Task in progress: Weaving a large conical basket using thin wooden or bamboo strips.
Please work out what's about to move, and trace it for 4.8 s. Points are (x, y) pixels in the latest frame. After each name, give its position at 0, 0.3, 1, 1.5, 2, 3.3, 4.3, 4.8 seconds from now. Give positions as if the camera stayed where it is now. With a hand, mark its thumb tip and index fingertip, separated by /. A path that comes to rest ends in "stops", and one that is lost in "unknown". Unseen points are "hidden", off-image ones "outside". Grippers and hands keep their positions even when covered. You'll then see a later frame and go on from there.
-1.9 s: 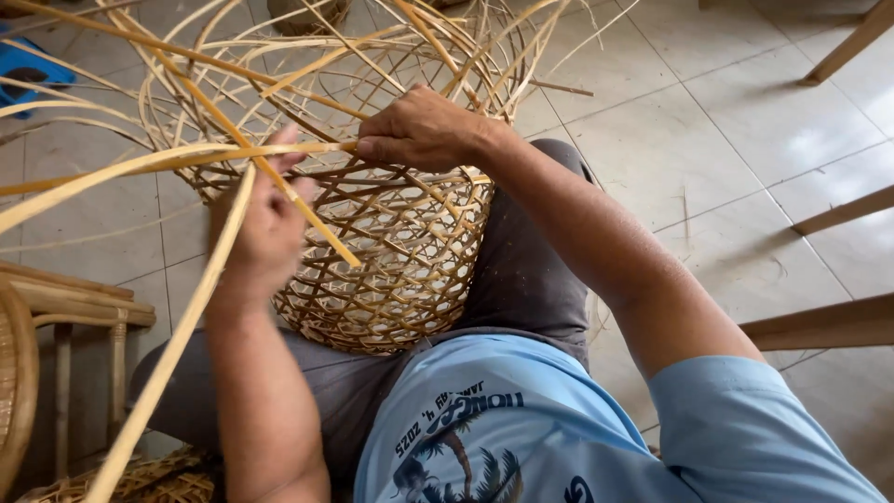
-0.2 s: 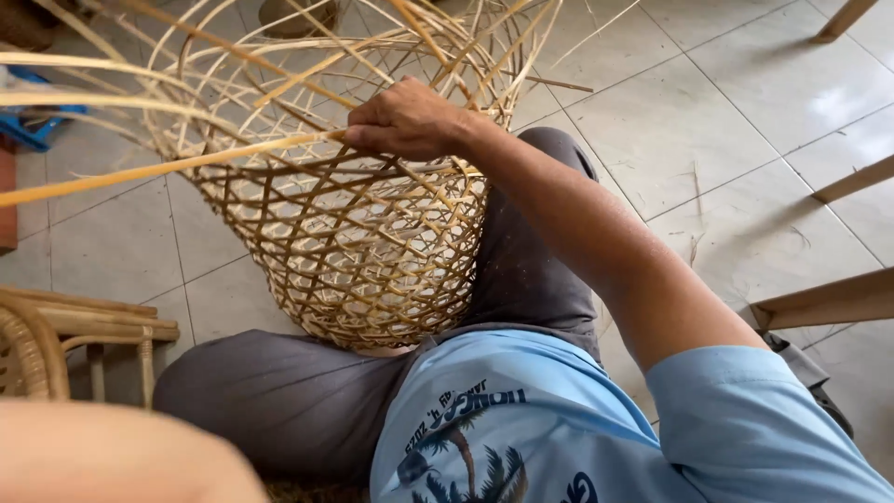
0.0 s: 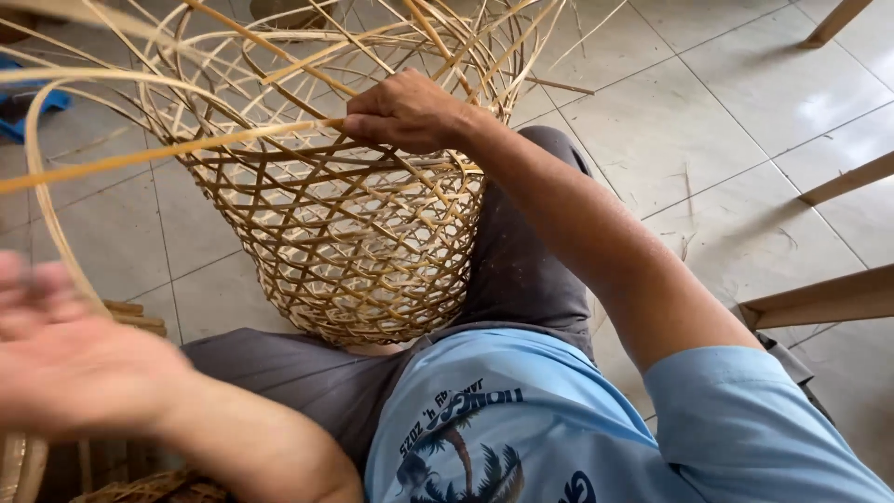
woven bamboo basket: (356, 196) (355, 196) (354, 192) (358, 187) (352, 177) (365, 169) (343, 191) (348, 195)
left hand: (76, 301)/outside (330, 202)/(318, 162) (287, 97)/(266, 98) (262, 101)/(255, 111) (379, 266)/(367, 209) (126, 161)/(108, 66) (271, 84)/(232, 77) (325, 166)/(249, 130)
right hand: (341, 123)/(368, 140) (342, 132)/(374, 147) (343, 128)/(375, 147) (343, 119)/(372, 135) (342, 111)/(373, 129) (365, 86)/(389, 106) (353, 136)/(365, 142) (329, 142)/(369, 144)

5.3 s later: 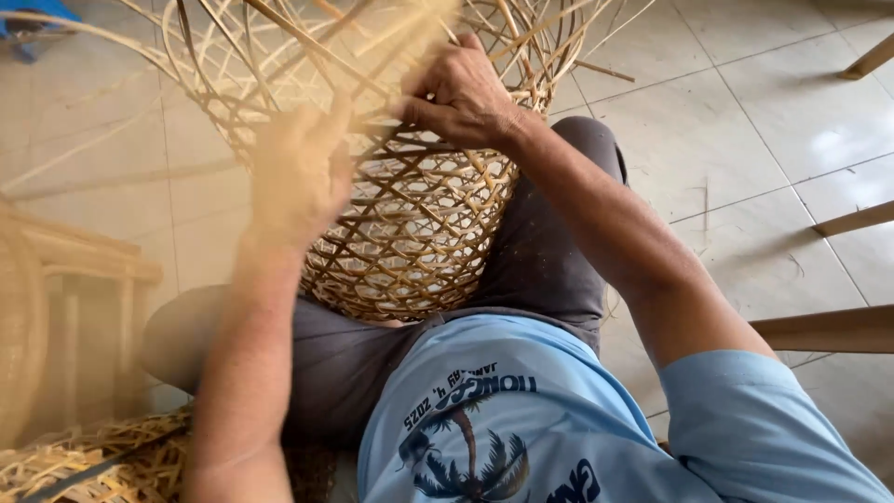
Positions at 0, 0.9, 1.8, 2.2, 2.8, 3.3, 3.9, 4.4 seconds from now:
left hand: (345, 123)/(354, 88) (320, 91)/(325, 89) (312, 97)/(325, 99) (317, 83)/(324, 100) (335, 113)/(337, 94) (390, 165)/(350, 85) (401, 162)/(361, 151) (385, 128)/(368, 98)
right hand: (392, 108)/(429, 113) (373, 72)/(410, 86) (377, 65)/(393, 74) (350, 127)/(405, 91) (361, 115)/(408, 91) (365, 125)/(406, 97) (390, 126)/(404, 114) (389, 90)/(390, 103)

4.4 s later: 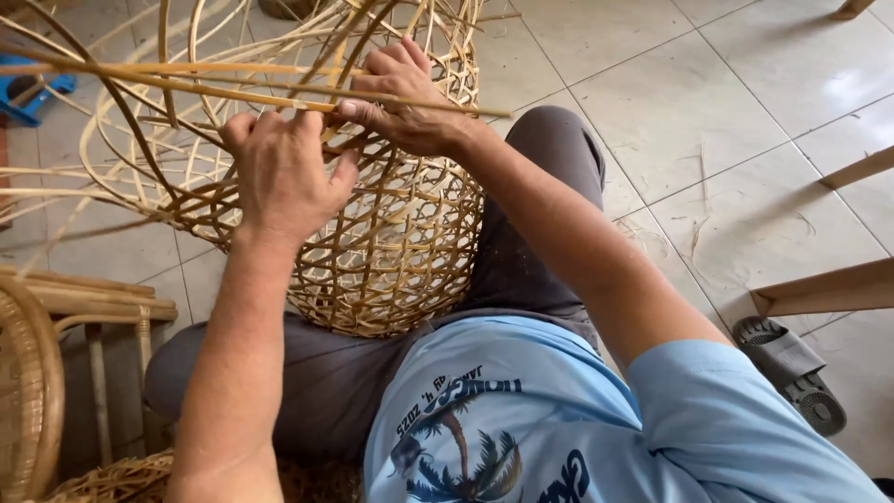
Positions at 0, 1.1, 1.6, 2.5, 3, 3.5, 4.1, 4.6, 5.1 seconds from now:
woven bamboo basket: (349, 175) (329, 193) (324, 192) (335, 192) (336, 193) (339, 187) (345, 183) (351, 163) (332, 182)
left hand: (343, 145)/(321, 118) (371, 111)/(336, 132) (359, 92)/(343, 123) (372, 82)/(351, 115) (363, 76)/(349, 104) (350, 76)/(341, 99) (354, 87)/(342, 122) (349, 89)/(333, 127) (332, 107)/(316, 110)
right hand: (339, 107)/(347, 119) (353, 43)/(356, 50) (301, 70)/(268, 49) (333, 59)/(342, 50) (326, 107)/(334, 62) (284, 143)/(293, 93) (284, 210)/(308, 188) (201, 340)/(212, 336) unknown

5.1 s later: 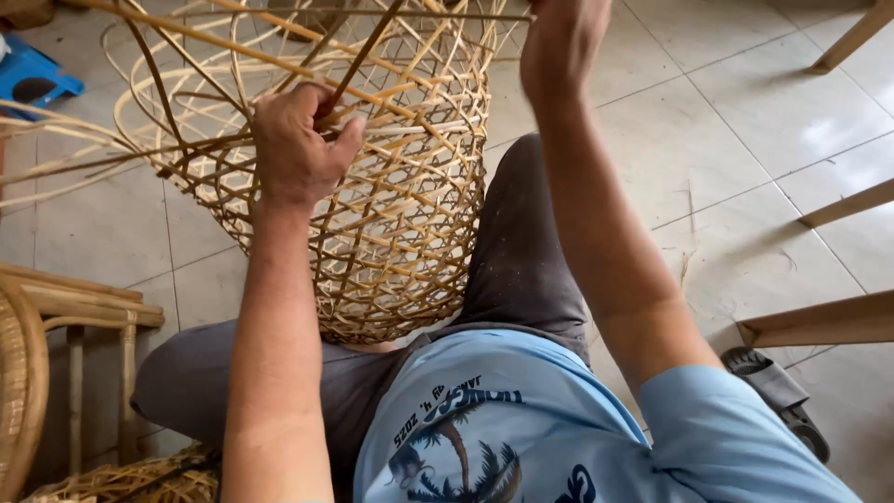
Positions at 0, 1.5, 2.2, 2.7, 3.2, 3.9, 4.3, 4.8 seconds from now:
left hand: (354, 109)/(339, 112) (318, 124)/(320, 87) (309, 127)/(307, 93) (316, 99)/(317, 65) (316, 110)/(315, 113) (304, 117)/(295, 88) (323, 123)/(311, 96) (317, 140)/(319, 103)

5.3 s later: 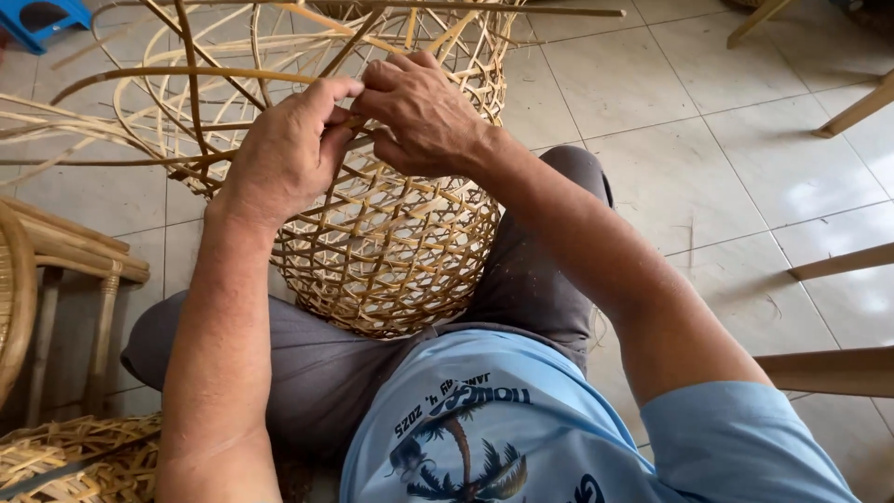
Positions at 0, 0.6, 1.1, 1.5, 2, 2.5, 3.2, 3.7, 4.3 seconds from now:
woven bamboo basket: (363, 179) (358, 182) (354, 183) (372, 176) (381, 172) (385, 171) (372, 179) (386, 169) (384, 168)
left hand: (354, 133)/(357, 87) (316, 192)/(302, 170) (252, 195)/(225, 165) (307, 132)/(306, 130) (357, 87)/(328, 110) (343, 53)/(322, 80) (254, 77)/(245, 77) (340, 68)/(362, 72) (295, 102)/(279, 87)
right hand: (379, 127)/(363, 119) (365, 153)/(364, 137) (355, 134)/(369, 138) (361, 132)/(374, 136) (385, 127)/(394, 131) (381, 129)/(389, 136) (374, 139)/(383, 144) (375, 137)/(385, 143) (373, 125)/(388, 135)

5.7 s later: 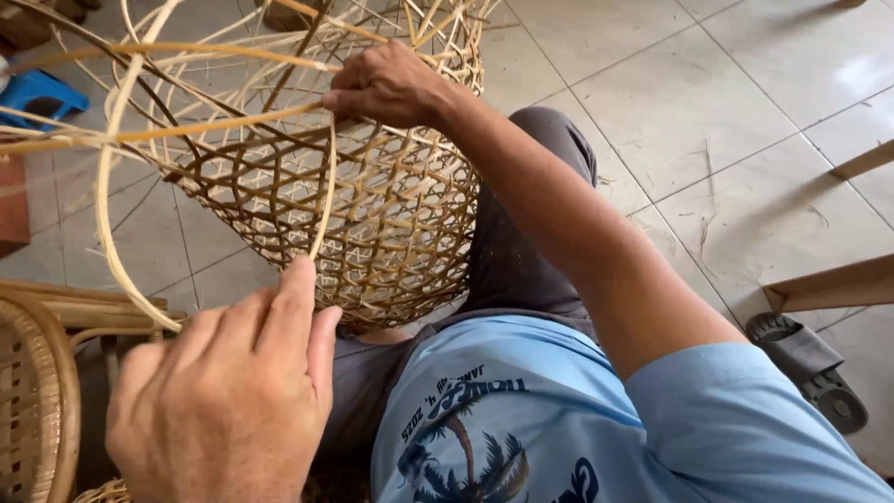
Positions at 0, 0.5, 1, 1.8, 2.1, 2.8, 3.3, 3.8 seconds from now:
woven bamboo basket: (342, 175) (350, 166) (348, 176) (339, 188) (343, 184) (342, 192) stops
left hand: (308, 307)/(290, 266) (406, 361)/(406, 310) (302, 139)/(285, 106) (287, 98)/(278, 101) (298, 131)/(262, 146) (326, 156)/(304, 117) (302, 162)/(268, 146) (292, 145)/(272, 148)
right hand: (323, 106)/(342, 123) (345, 77)/(368, 99) (330, 106)/(368, 122) (342, 141)/(360, 143) (323, 132)/(359, 136) (326, 130)/(369, 134) (320, 128)/(363, 135) (310, 108)/(341, 115)

